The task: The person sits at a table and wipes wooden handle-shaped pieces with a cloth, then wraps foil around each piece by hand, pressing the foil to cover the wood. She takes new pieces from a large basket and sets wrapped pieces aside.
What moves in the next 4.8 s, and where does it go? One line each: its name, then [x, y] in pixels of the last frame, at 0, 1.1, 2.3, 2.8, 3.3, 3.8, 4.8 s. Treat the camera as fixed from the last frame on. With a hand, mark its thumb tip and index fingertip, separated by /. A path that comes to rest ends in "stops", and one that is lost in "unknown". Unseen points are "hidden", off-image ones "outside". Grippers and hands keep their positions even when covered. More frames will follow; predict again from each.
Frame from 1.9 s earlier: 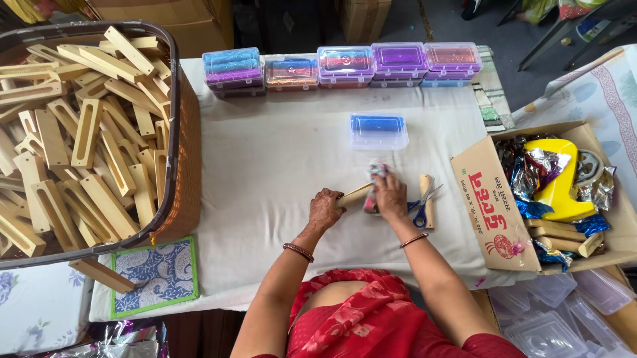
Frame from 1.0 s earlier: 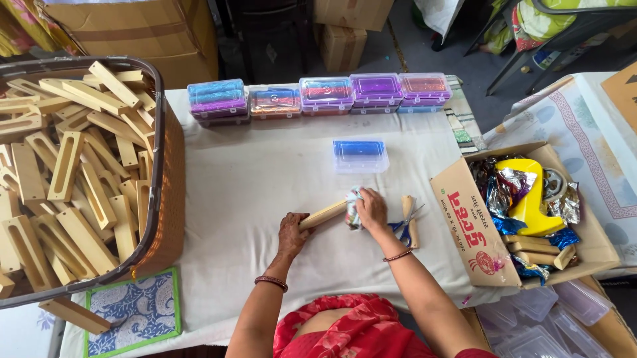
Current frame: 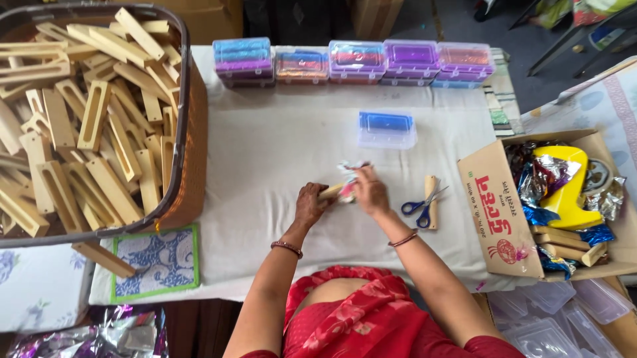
patterned wiping cloth: [351, 179] [332, 186] [334, 200] [329, 182] [358, 166] [322, 182] [347, 173]
left hand: [331, 200]/[326, 188] [328, 186]/[337, 193] [327, 187]/[333, 189] [322, 183]/[335, 187] [327, 190]/[334, 191] stops
right hand: [355, 183]/[351, 170] [324, 207]/[326, 195] [328, 198]/[329, 176] [320, 195]/[319, 182] [361, 173]/[358, 161] [328, 209]/[314, 192] [351, 185]/[347, 167]

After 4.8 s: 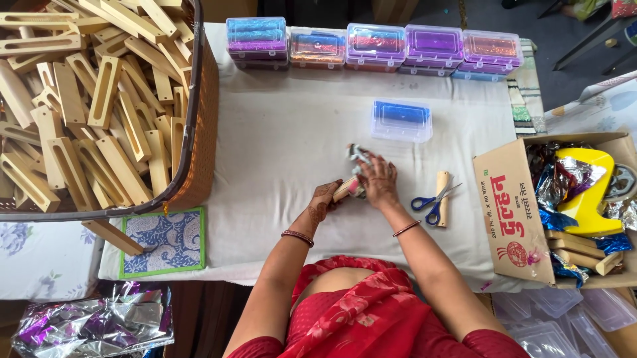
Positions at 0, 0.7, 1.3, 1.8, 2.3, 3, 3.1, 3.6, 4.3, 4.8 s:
patterned wiping cloth: [358, 166] [366, 181] [359, 153] [368, 167] [354, 171] [340, 175] [351, 172] [369, 163] [362, 159] [351, 182]
slotted wooden piece: [346, 187] [357, 182] [346, 178] [343, 174] [344, 179] [350, 177] [344, 182] [356, 179] [345, 178] [346, 183]
slotted wooden piece: hidden hidden hidden [345, 179] hidden hidden hidden [358, 183] [347, 187] [349, 188]
left hand: [338, 182]/[343, 182] [336, 182]/[342, 190] [343, 187]/[340, 166] [333, 189]/[325, 173] [329, 191]/[325, 177] [329, 194]/[327, 185] [332, 193]/[329, 183] [350, 191]/[350, 172] [342, 181]/[345, 179] [330, 174]/[341, 184]
right hand: [362, 178]/[359, 159] [335, 197]/[332, 177] [350, 160]/[360, 145] [361, 174]/[364, 156] [343, 185]/[338, 167] [337, 194]/[325, 170] [348, 192]/[335, 170] [373, 174]/[365, 162] [365, 168]/[364, 149] [349, 193]/[340, 183]

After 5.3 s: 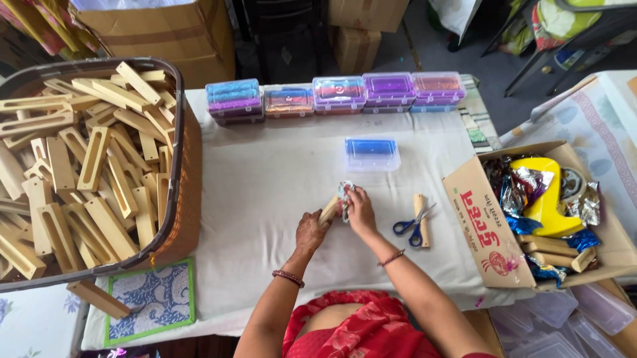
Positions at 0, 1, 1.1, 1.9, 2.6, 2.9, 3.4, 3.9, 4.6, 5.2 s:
patterned wiping cloth: [345, 196] [339, 193] [348, 189] [335, 201] [330, 200] [335, 193] [340, 189] [342, 188] [324, 201] [326, 199]
slotted wooden piece: [329, 209] [335, 191] [331, 199] [321, 208] [328, 202] [324, 205] [323, 207] [323, 204] [329, 197] [330, 198]
left hand: [330, 221]/[324, 215] [316, 197]/[327, 200] [326, 203]/[330, 201] [328, 229]/[306, 209] [322, 227]/[316, 207] [324, 227]/[314, 207] [323, 229]/[305, 208] [321, 230]/[306, 207] [319, 230]/[307, 207] [319, 233]/[313, 215]
right hand: [349, 201]/[347, 188] [337, 204]/[332, 196] [351, 194]/[345, 188] [341, 210]/[331, 192] [327, 225]/[321, 215] [332, 205]/[337, 186] [332, 211]/[330, 198] [341, 204]/[336, 193] [325, 216]/[321, 205] [320, 209]/[316, 199]

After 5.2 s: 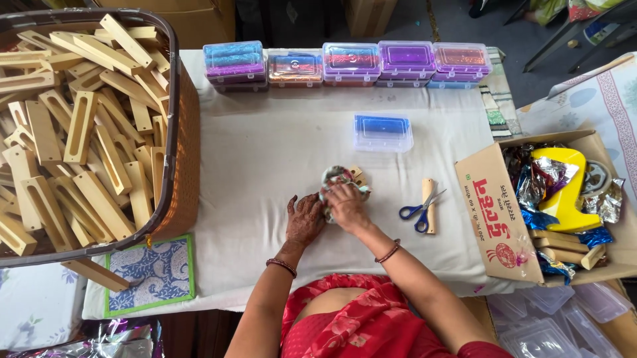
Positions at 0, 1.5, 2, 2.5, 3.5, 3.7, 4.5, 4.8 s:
patterned wiping cloth: [336, 184] [369, 174] [350, 177] [362, 170] [338, 197] [355, 186] [350, 174] [332, 191]
slotted wooden piece: [340, 182] [342, 185] [341, 195] [342, 193] [342, 201] [338, 205] [335, 199] [346, 189]
slotted wooden piece: [347, 191] [348, 196] [344, 201] [344, 197] [341, 207] [340, 209] [337, 203] [338, 200]
left hand: [327, 217]/[322, 199] [335, 215]/[331, 200] [335, 211]/[335, 200] [329, 212]/[329, 192] [328, 198]/[339, 206] [330, 202]/[341, 204] [323, 199]/[333, 196] [325, 206]/[325, 183]
right hand: [330, 194]/[326, 183] [360, 187]/[356, 176] [355, 189]/[348, 178] [365, 181]/[362, 166] [330, 213]/[328, 194] [356, 188]/[356, 171] [347, 186]/[351, 170] [326, 194]/[331, 182]

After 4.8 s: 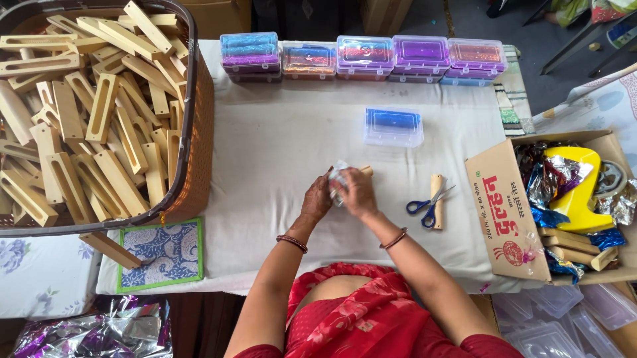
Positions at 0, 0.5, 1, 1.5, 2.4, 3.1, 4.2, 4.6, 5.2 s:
patterned wiping cloth: [339, 179] [372, 160] [362, 164] [334, 177] [357, 169] [332, 178] [348, 161] [358, 163] [357, 163]
slotted wooden piece: [353, 178] [345, 179] [342, 182] [352, 178] [340, 184] [351, 186] [339, 191] stops
left hand: [332, 194]/[333, 171] [333, 192]/[326, 179] [328, 194]/[326, 179] [328, 196]/[325, 184] [332, 197]/[328, 181] [334, 182]/[342, 185] [325, 175]/[339, 189] [334, 183]/[340, 189] [334, 182]/[340, 190]
right hand: [333, 181]/[339, 170] [367, 168]/[368, 153] [356, 180]/[359, 161] [334, 197]/[326, 175] [358, 186]/[348, 168] [336, 200]/[331, 185] [346, 177]/[344, 168] [356, 178]/[358, 161] [350, 181]/[353, 162]

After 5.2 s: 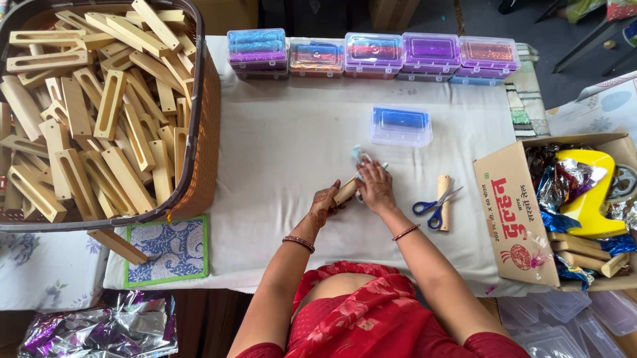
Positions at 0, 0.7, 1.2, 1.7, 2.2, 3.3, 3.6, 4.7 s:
patterned wiping cloth: [362, 164] [363, 168] [355, 170] [358, 174] [343, 174] [385, 168] [389, 159] [378, 160]
slotted wooden piece: [346, 190] [346, 191] [347, 191] [361, 184] [367, 185] [362, 186] [367, 178] [359, 194]
slotted wooden piece: [348, 194] [348, 195] [355, 193] [362, 191] [369, 189] [363, 191] [370, 182] [361, 197]
left hand: [339, 182]/[345, 190] [340, 183]/[344, 193] [349, 199]/[345, 185] [353, 209]/[355, 194] [345, 199]/[345, 186] [348, 200]/[346, 180] [356, 188]/[356, 177] [354, 185]/[366, 184]
right hand: [355, 182]/[358, 163] [355, 184]/[356, 170] [352, 189]/[352, 171] [356, 192]/[355, 177] [346, 194]/[343, 183] [376, 177]/[381, 167] [385, 167]/[388, 158] [366, 182]/[372, 168]

